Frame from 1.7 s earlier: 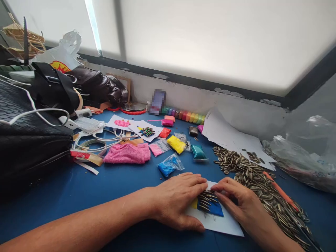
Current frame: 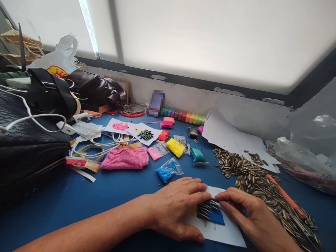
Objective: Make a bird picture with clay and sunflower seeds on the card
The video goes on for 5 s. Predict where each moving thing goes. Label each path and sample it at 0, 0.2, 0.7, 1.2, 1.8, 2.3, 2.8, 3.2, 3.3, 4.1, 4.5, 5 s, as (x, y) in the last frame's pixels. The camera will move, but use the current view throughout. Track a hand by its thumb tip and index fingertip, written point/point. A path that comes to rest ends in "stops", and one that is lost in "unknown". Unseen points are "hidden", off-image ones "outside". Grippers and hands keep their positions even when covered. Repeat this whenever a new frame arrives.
striped sunflower seed: hidden hidden hidden hidden hidden hidden hidden (240, 186) (240, 187) (238, 195) (233, 207) (225, 209)
left hand: (207, 251)/(215, 197) (207, 251)/(215, 198) (205, 250)/(215, 199) (205, 250)/(215, 198) (205, 251)/(214, 199) (206, 249)/(214, 199) (205, 246)/(212, 192) (204, 244)/(213, 190) (204, 245)/(214, 191) (204, 243)/(208, 188) (204, 242)/(208, 189) (204, 240)/(211, 195)
right hand: (219, 199)/(214, 204) (217, 200)/(213, 205) (216, 199)/(213, 210) (215, 198)/(214, 211) (219, 200)/(213, 206) (217, 199)/(213, 207) (227, 194)/(224, 197) (244, 184)/(239, 186) (241, 184)/(237, 184) (238, 191)/(233, 191) (234, 209)/(229, 210) (228, 211)/(228, 218)

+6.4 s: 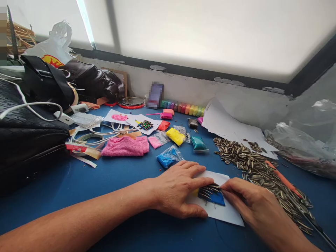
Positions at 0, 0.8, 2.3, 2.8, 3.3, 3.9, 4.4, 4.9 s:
striped sunflower seed: hidden hidden hidden (253, 167) (240, 180) (237, 179) stops
striped sunflower seed: hidden hidden hidden hidden hidden hidden (241, 174) (232, 187)
left hand: (207, 220)/(215, 183) (207, 221)/(215, 183) (209, 222)/(215, 176) stops
right hand: (223, 187)/(222, 196) (226, 189)/(224, 196) (237, 164)/(233, 166) (254, 170)/(249, 164) (239, 181)/(234, 179) (252, 170)/(246, 168) (243, 173)/(240, 177) (236, 189)/(232, 191)

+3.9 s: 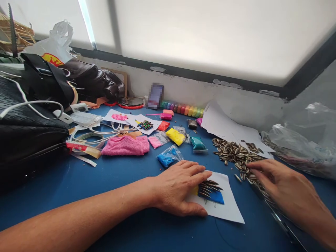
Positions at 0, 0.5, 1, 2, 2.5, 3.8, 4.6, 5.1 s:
striped sunflower seed: hidden (239, 174) (230, 186) (219, 190) stops
left hand: (208, 221)/(214, 175) (208, 221)/(213, 175) (208, 220)/(214, 175) (206, 218)/(217, 183) (207, 219)/(216, 184) (207, 219)/(217, 185) (207, 218)/(217, 185) (208, 220)/(216, 177)
right hand: (249, 169)/(244, 168) (240, 172)/(238, 176) (234, 187)/(230, 190) (224, 192)/(222, 196) (223, 190)/(220, 194) (224, 188)/(230, 196) (224, 188)/(220, 195) (233, 184)/(233, 189)

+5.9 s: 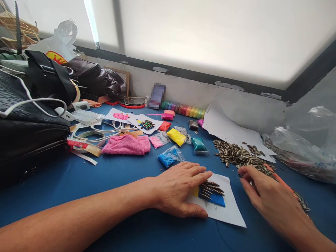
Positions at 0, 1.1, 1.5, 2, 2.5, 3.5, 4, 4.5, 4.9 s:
striped sunflower seed: hidden hidden (239, 167) (240, 186) (240, 184) (224, 195) (223, 196) (221, 196) (219, 196)
left hand: (208, 222)/(215, 176) (207, 220)/(214, 177) (209, 222)/(215, 177) (209, 222)/(214, 176) (208, 222)/(215, 177) (207, 218)/(214, 178) (207, 217)/(213, 177) (207, 217)/(215, 179) (206, 217)/(216, 184)
right hand: (242, 178)/(238, 179) (235, 165)/(231, 165) (239, 166)/(237, 169) (243, 188)/(241, 192) (241, 184)/(238, 185) (233, 196)/(224, 200) (227, 196)/(223, 200) (224, 195)/(224, 202) (223, 195)/(222, 200)

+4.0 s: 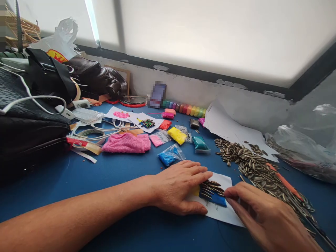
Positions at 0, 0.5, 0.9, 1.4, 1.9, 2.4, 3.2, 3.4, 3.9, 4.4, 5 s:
striped sunflower seed: (216, 183) (216, 183) (216, 183) (216, 183) (216, 183) (216, 183) (213, 180) (216, 180) (223, 176) (221, 182) (218, 184)
striped sunflower seed: (225, 196) (223, 196) (221, 195) (218, 194) stops
left hand: (208, 217)/(214, 176) (208, 217)/(217, 178) (207, 217)/(218, 183) (207, 217)/(219, 187) unknown
right hand: (229, 196)/(225, 200) (226, 195)/(226, 202) (225, 195)/(223, 200) (222, 195)/(219, 198) (223, 191)/(221, 201) (230, 185)/(232, 193) (214, 178)/(213, 184) (215, 177)/(214, 183) (222, 176)/(223, 182) (223, 184)/(220, 188) (221, 183)/(216, 188)

